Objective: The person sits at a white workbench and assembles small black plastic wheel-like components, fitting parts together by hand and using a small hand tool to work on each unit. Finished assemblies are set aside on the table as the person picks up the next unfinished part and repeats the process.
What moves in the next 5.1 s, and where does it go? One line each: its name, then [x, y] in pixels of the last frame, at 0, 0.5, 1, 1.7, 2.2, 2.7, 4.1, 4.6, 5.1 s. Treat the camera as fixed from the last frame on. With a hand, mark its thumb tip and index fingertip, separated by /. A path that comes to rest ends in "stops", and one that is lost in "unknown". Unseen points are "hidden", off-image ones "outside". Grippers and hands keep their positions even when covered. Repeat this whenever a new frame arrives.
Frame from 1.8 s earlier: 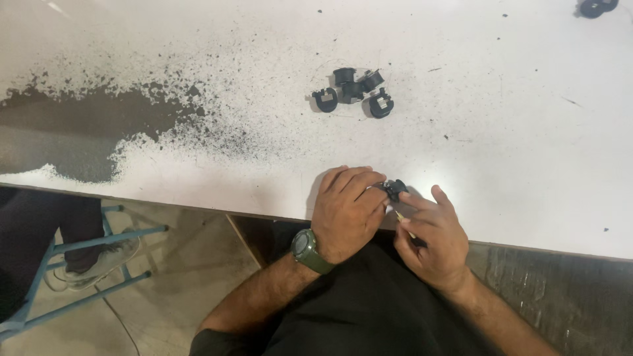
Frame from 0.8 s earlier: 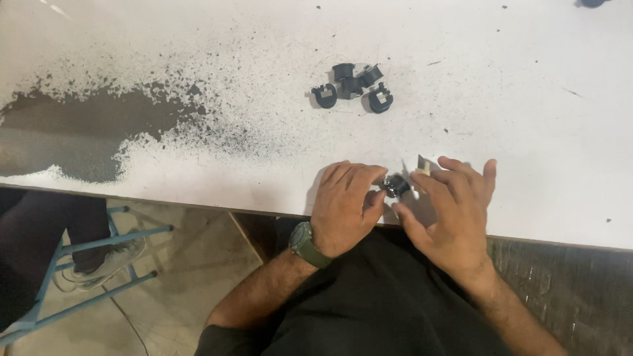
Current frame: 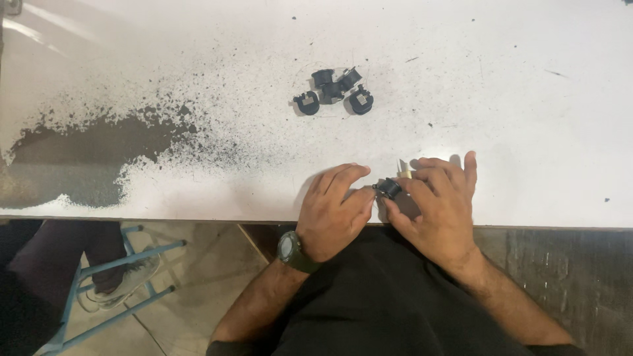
small knife with taped handle: [405, 173] [420, 166] [418, 197] [465, 143] [441, 156] [424, 160] [424, 200] stops
small black plastic bobbin: [389, 188] [407, 179] [410, 182] [450, 135] [548, 14] [548, 14] hidden hidden hidden
small black plastic bobbin: [361, 101] [361, 101] [361, 101] [361, 101] [387, 118] [416, 178] stops
left hand: [370, 199]/[371, 191] [393, 182]/[391, 175] [399, 188]/[394, 186] [388, 180]/[384, 182] [399, 116]/[375, 102] [414, 185]/[404, 171] [405, 192]/[405, 190] [403, 187]/[403, 182] [402, 189]/[404, 182]
right hand: [390, 203]/[398, 181] [407, 194]/[414, 174] [414, 198]/[420, 190] [464, 145]/[469, 140] [445, 168]/[443, 163] [413, 186]/[417, 165] [416, 198]/[419, 190] stops

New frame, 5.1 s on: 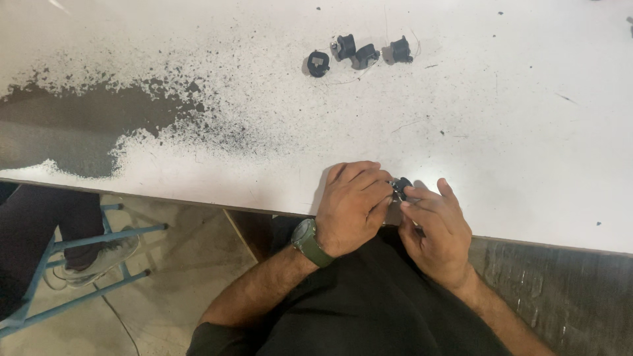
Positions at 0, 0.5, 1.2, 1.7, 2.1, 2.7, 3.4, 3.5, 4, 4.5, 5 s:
small knife with taped handle: [410, 219] [431, 172] [413, 176] [410, 178] [413, 175] [417, 223] [535, 147] [475, 169] [385, 218] [428, 174] [427, 172]
small black plastic bobbin: [401, 188] [397, 186] [397, 188] [398, 193] [396, 192] [407, 198] [591, 22] outside outside hidden hidden
small black plastic bobbin: [399, 50] [399, 50] [399, 50] [399, 50] [399, 50] [399, 50] [399, 50] [399, 50] [402, 108] [406, 164] [418, 187]
left hand: [385, 199]/[389, 191] [377, 193]/[375, 166] [377, 196]/[379, 189] [384, 192]/[386, 185] [375, 193]/[373, 187] [392, 204]/[386, 200] [348, 175]/[345, 175] [317, 160]/[313, 157] [392, 54]/[410, 38] [405, 180]/[393, 163] [390, 200]/[402, 181]
right hand: [406, 210]/[406, 208] [407, 208]/[421, 182] [393, 205]/[406, 184] [393, 209]/[401, 187] [395, 209]/[407, 188] [408, 215]/[416, 212] [528, 152]/[540, 149] [472, 176]/[478, 164] [392, 225]/[388, 222] [421, 203]/[420, 182] [407, 203]/[421, 180]

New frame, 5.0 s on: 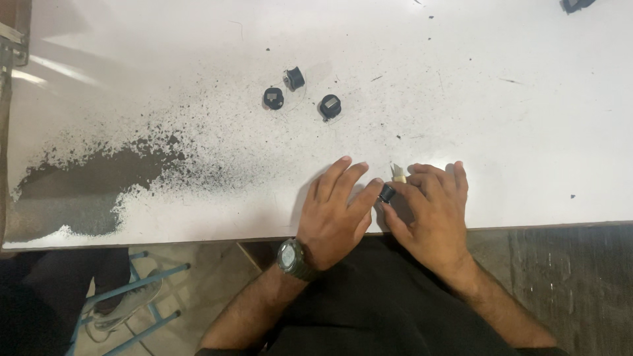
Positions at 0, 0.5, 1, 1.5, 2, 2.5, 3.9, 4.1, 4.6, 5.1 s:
small knife with taped handle: [399, 176] [417, 195] [403, 223] [401, 223] [401, 229] [399, 224] [395, 186] [400, 182] [408, 230] [438, 159]
small black plastic bobbin: [387, 193] [383, 196] [383, 197] [384, 197] [382, 197] [380, 197] [380, 201] [381, 203] [387, 205] [423, 132]
left hand: [366, 209]/[372, 189] [372, 210]/[370, 203] [374, 213]/[375, 204] [376, 208]/[372, 205] [373, 208]/[371, 201] [370, 211]/[368, 201] [364, 208]/[360, 203] [366, 208]/[360, 207] [377, 215]/[369, 212] [376, 217]/[371, 215]
right hand: [386, 208]/[393, 185] [402, 213]/[406, 204] [397, 220]/[399, 212] [394, 221]/[397, 215] [395, 221]/[395, 220] [393, 217]/[391, 212] [386, 214]/[391, 193] [392, 214]/[397, 193] [400, 223]/[405, 219] [439, 166]/[441, 158]

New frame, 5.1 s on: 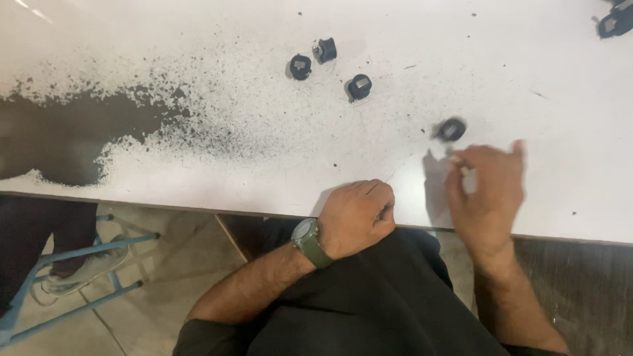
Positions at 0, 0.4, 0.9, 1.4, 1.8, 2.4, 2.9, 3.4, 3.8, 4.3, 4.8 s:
small knife with taped handle: [456, 159] [424, 177] [400, 177] [402, 178] [406, 176] [406, 220] [407, 221] [406, 222] [404, 227] [408, 223] [404, 218]
small black plastic bobbin: [359, 87] [359, 87] [391, 183] stops
left hand: [387, 208]/[383, 205] [365, 99]/[345, 71] [395, 194]/[389, 167] [378, 215]/[398, 186] [373, 208]/[373, 201] [381, 203]/[380, 194] [377, 201]/[379, 196] [383, 203]/[385, 197] [379, 200]/[377, 194] [380, 201]/[382, 191] [380, 199]/[382, 189]
right hand: [455, 167]/[461, 159] [428, 184]/[433, 174] [386, 210]/[391, 185] [389, 211]/[401, 187] [385, 206]/[398, 185] [397, 216]/[402, 207] [397, 213]/[403, 208] [396, 213]/[401, 209] [398, 214]/[401, 216] [398, 213]/[402, 211] [398, 208]/[399, 207]

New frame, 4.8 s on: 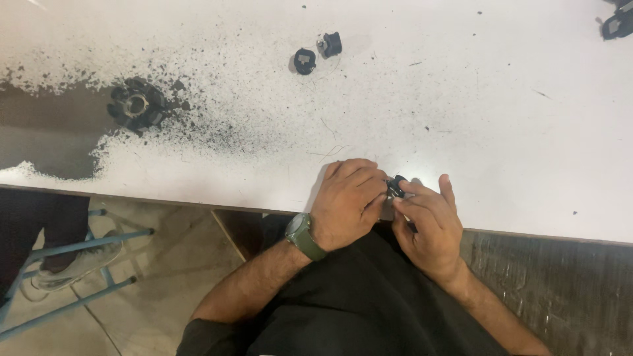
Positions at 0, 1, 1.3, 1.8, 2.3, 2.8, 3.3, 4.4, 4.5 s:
small knife with taped handle: [405, 217] [407, 181] [408, 182] [399, 218] [405, 221] [418, 181] [412, 166] [404, 219] [405, 219]
small black plastic bobbin: [396, 186] [395, 192] [394, 192] [395, 195] [395, 194] outside hidden hidden hidden
small black plastic bobbin: [304, 61] [304, 61] [304, 61] [304, 61] [304, 61] [304, 61] [379, 175] [391, 190] [391, 188]
left hand: [382, 197]/[384, 187] [381, 204]/[387, 192] [375, 195]/[375, 189] [380, 201]/[373, 198] [379, 203]/[376, 198] [263, 75]/[300, 43] [382, 188]/[378, 164] [377, 203]/[375, 198] [376, 205]/[377, 199]
right hand: [399, 206]/[401, 205] [390, 209]/[399, 191] [390, 209]/[401, 193] [394, 218]/[405, 212] [399, 215]/[400, 211] [416, 190]/[423, 180] [392, 201]/[402, 173] [395, 214]/[401, 205] [395, 213]/[400, 204]

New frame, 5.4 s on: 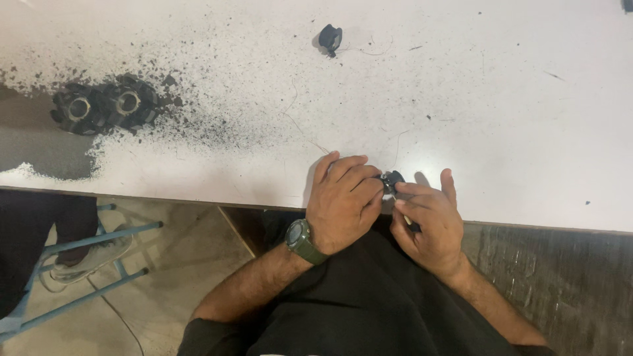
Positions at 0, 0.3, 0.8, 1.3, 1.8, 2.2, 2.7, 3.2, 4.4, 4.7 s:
small knife with taped handle: [405, 217] [408, 214] [422, 163] [406, 163] [405, 169] [405, 171] [405, 171] [412, 201] [412, 216] [559, 120]
small black plastic bobbin: [392, 182] [393, 182] [393, 175] [398, 180] [397, 186] [397, 187] [398, 188] [399, 192] [400, 191] [536, 71]
left hand: [378, 193]/[378, 186] [378, 195]/[379, 188] [382, 188]/[380, 162] [386, 192]/[390, 169] [374, 196]/[375, 192] [373, 192]/[374, 186] [382, 188]/[381, 180] [384, 197]/[376, 193] [387, 198]/[381, 194] [347, 120]/[330, 101]
right hand: [397, 206]/[401, 207] [399, 202]/[402, 201] [400, 199]/[415, 174] [397, 197]/[402, 170] [392, 201]/[399, 177] [391, 201]/[397, 180] [392, 203]/[398, 180] [406, 208]/[415, 203] [400, 205]/[405, 202] [544, 126]/[559, 121]

